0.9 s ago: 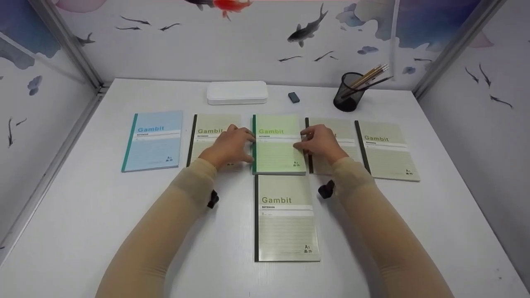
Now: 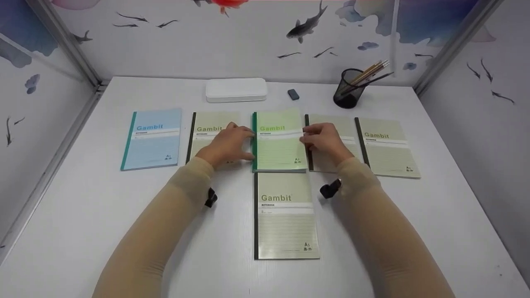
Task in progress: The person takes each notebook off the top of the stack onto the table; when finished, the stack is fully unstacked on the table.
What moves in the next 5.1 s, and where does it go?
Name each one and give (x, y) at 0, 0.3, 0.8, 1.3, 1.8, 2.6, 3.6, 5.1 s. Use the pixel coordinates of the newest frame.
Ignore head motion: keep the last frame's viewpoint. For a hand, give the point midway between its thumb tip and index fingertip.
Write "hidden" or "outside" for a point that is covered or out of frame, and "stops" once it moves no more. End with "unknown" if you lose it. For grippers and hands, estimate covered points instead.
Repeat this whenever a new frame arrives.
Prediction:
green Gambit notebook: (279, 141) (290, 141) (305, 144) (324, 154) (345, 178) (351, 212) (349, 216) (349, 216)
right hand: (306, 136) (314, 133) (330, 136) (350, 150) (371, 174) (377, 206) (370, 209) (301, 144)

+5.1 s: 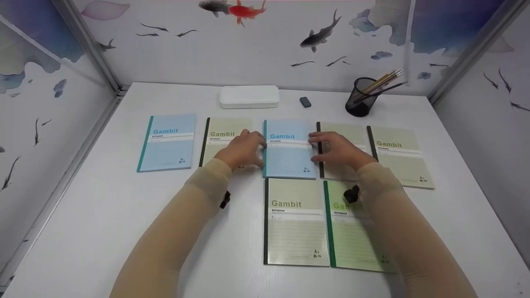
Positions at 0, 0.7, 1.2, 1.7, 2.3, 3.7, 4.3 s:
blue Gambit notebook: (289, 148) (289, 148) (289, 147) (291, 145) (284, 141) (229, 209) (231, 218)
left hand: (270, 156) (270, 151) (272, 149) (272, 139) (265, 137) (207, 202) (209, 209)

